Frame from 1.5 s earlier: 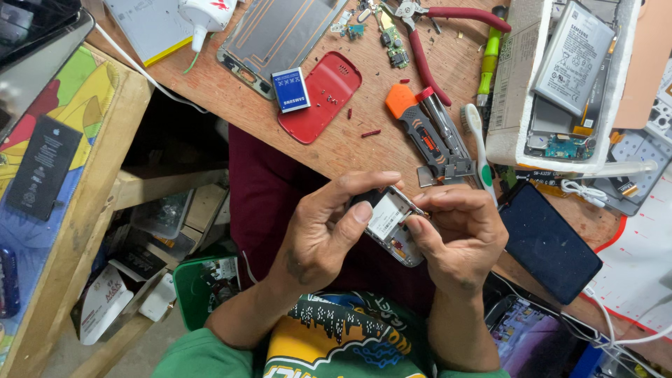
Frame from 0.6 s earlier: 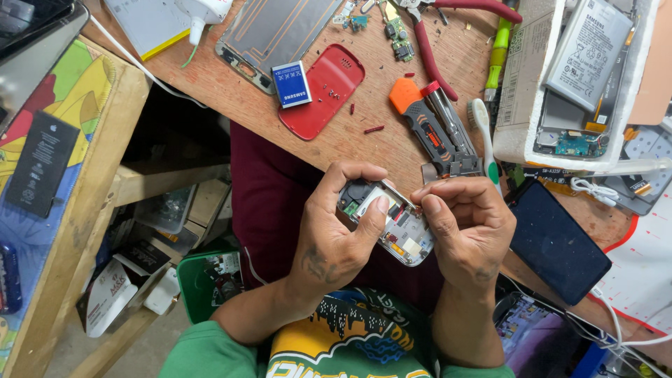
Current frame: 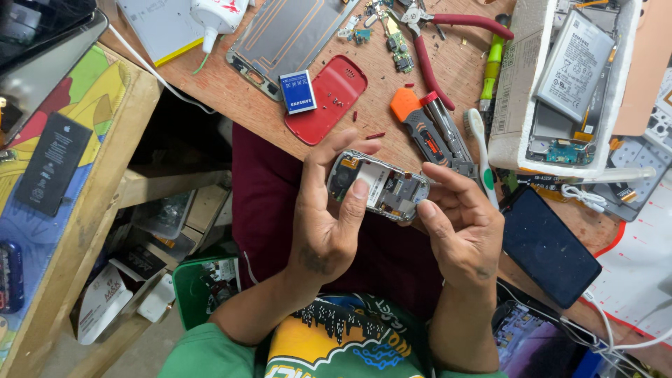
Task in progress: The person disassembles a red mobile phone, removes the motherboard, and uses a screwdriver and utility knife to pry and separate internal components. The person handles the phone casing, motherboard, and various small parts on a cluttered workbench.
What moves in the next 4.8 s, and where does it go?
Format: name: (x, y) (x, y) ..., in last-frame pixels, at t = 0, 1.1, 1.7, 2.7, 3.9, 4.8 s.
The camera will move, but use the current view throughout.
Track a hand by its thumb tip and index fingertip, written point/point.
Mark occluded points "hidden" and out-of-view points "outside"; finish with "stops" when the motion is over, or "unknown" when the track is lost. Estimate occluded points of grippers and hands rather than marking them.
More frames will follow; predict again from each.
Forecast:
red slider phone with exposed back: (378, 187) (397, 187) (399, 192) (393, 201) (386, 210) (385, 212)
left hand: (363, 182)/(351, 136) (355, 185)/(368, 162) (361, 194)/(362, 180) (365, 202)/(367, 172) (356, 213)/(354, 186) (356, 214)/(353, 188)
right hand: (423, 205)/(429, 169) (433, 188)/(447, 167) (427, 194)/(441, 166) (431, 199)/(439, 173) (410, 209)/(424, 178) (422, 205)/(433, 176)

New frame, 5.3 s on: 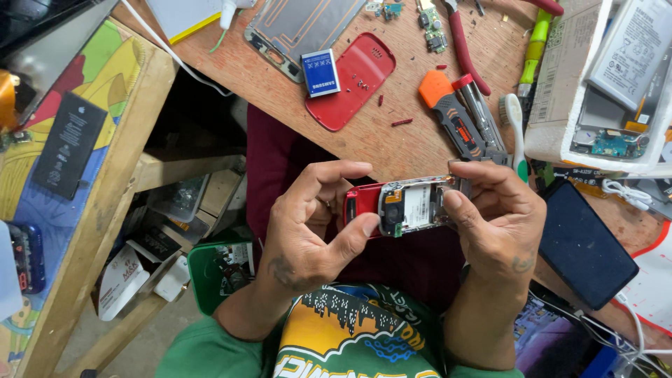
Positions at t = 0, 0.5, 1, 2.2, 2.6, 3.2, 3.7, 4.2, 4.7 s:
red slider phone with exposed back: (403, 208) (396, 189) (390, 167) (399, 183) (407, 186) (416, 194) (410, 191) (403, 194) (402, 193)
precision screwdriver with red cap: (480, 112) (480, 112) (480, 112) (468, 108) (466, 114) (489, 168) (422, 166) (404, 161) (395, 161)
left hand: (373, 222)/(363, 170) (352, 195)/(346, 153) (349, 165)/(342, 121) (366, 208)/(351, 149) (372, 209)/(356, 155) (383, 212)/(371, 155) (384, 203)/(370, 162) stops
right hand: (448, 195)/(460, 167) (447, 188)/(463, 161) (506, 162)/(522, 145) (473, 131)/(484, 117) (469, 127)/(480, 116) (463, 172)/(538, 146) (410, 167)/(453, 134) (388, 159)/(428, 132) (392, 172)/(409, 135)

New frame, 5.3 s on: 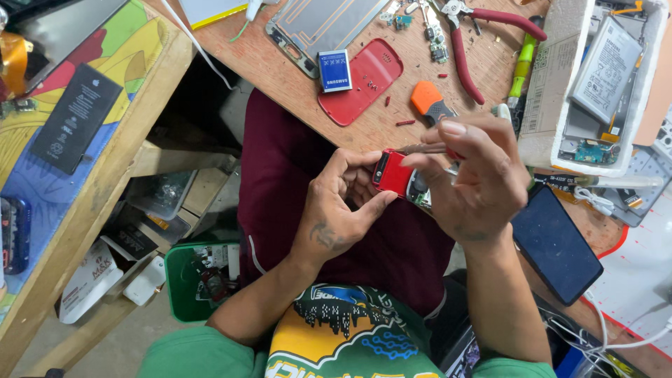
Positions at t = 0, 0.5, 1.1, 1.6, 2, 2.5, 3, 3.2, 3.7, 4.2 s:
red slider phone with exposed back: (418, 185) (424, 186) (420, 188) (423, 186) (423, 186) (431, 185) (431, 185) (431, 185) (429, 185) (424, 177)
precision screwdriver with red cap: (430, 149) (436, 149) (432, 152) (440, 147) (441, 143) (483, 135) (502, 133) (509, 134) (485, 145) (449, 167)
left hand: (394, 195)/(379, 158) (395, 195)/(381, 158) (396, 197)/(381, 157) (397, 198)/(381, 156) (398, 198)/(381, 156) (391, 169)/(384, 144) (377, 106)/(380, 90) (366, 107)/(372, 76) (391, 193)/(386, 144) (402, 194)/(379, 151)
right hand: (414, 156)/(452, 117) (430, 148)/(464, 111) (414, 175)/(457, 128) (418, 153)/(463, 115) (419, 154)/(474, 116) (458, 144)/(547, 112) (476, 138)/(578, 113) (482, 140)/(587, 115) (459, 153)/(552, 128) (427, 175)/(490, 150)

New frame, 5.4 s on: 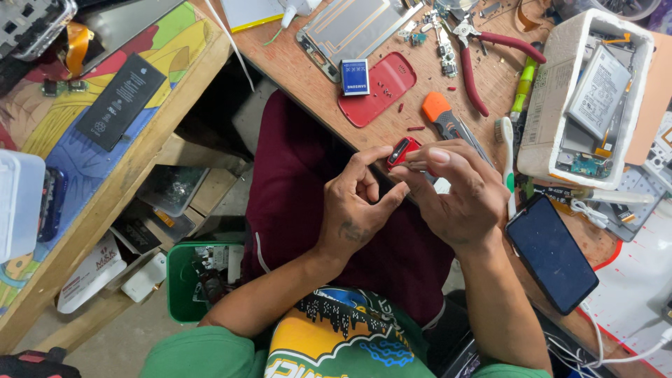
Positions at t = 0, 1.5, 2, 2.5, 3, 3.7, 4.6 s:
red slider phone with exposed back: (416, 163) (415, 165) (427, 171) (415, 163) (417, 167) (419, 167) (437, 175)
precision screwdriver with red cap: (419, 166) (426, 165) (423, 165) (430, 161) (430, 157) (432, 156) (487, 142)
left hand: (404, 188)/(388, 148) (410, 182)/(391, 149) (410, 181)/(391, 149) (410, 180)/(390, 147) (411, 181)/(392, 148) (412, 181)/(392, 148) (393, 141)/(388, 131)
right hand: (398, 172)/(434, 146) (423, 175)/(439, 145) (405, 177)/(436, 148) (414, 166)/(447, 136) (421, 168)/(451, 133) (414, 166)/(454, 127) (463, 148)/(543, 125)

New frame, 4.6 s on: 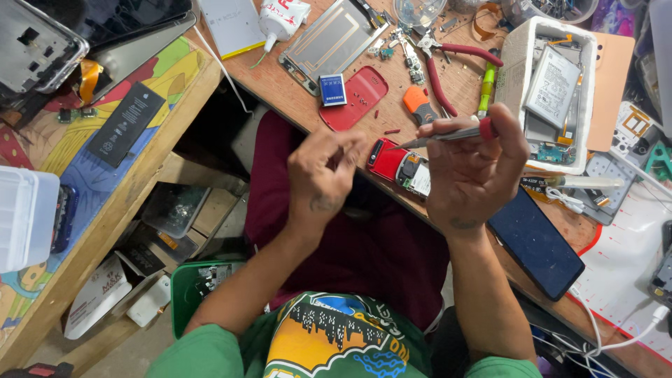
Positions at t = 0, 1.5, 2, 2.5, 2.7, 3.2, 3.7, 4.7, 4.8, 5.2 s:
red slider phone with exposed back: (407, 169) (405, 170) (381, 185) (371, 203) (370, 204) (370, 203) (382, 189) (406, 157) stops
precision screwdriver with red cap: (447, 135) (483, 173) (433, 192) (422, 198) (423, 195) (421, 196) (435, 185) (463, 173) stops
left hand: (367, 142)/(362, 134) (370, 194)/(365, 148) (337, 185)/(337, 162) (333, 234)/(336, 185) (329, 240)/(333, 188) (326, 237)/(334, 187) (347, 211)/(345, 168) (374, 180)/(385, 128) (375, 179)/(389, 133) (354, 179)/(400, 153)
right hand: (428, 143)/(491, 115) (469, 176)/(472, 158) (403, 228)/(428, 171) (401, 239)/(417, 190) (401, 237)/(419, 191) (400, 237)/(418, 191) (407, 221)/(432, 179) (419, 193)/(453, 160) stops

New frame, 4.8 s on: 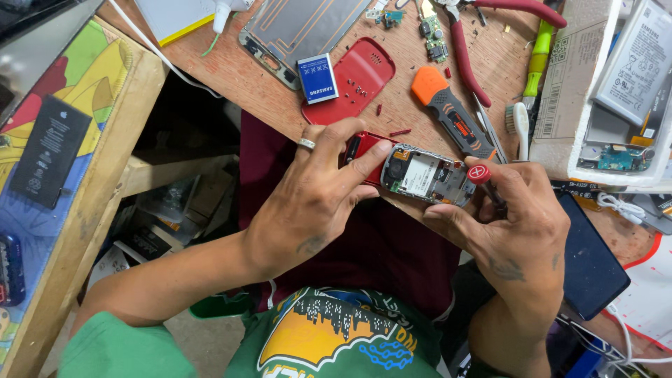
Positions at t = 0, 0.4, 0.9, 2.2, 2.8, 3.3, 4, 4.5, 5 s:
precision screwdriver with red cap: (487, 187) (486, 188) (541, 230) (452, 224) (438, 216) (440, 214) (432, 209) (448, 209) (440, 212)
left hand: (372, 195)/(391, 143) (346, 194)/(406, 167) (352, 186)/(401, 169) (342, 188)/(396, 169) (340, 189)/(395, 168) stops
right hand: (428, 210)/(476, 167) (428, 211)/(472, 167) (514, 220)/(521, 213) (417, 209)/(467, 196) (402, 208)/(451, 195) (400, 201)/(456, 185) (400, 227)/(453, 198) (425, 200)/(471, 171) (418, 220)/(473, 189)

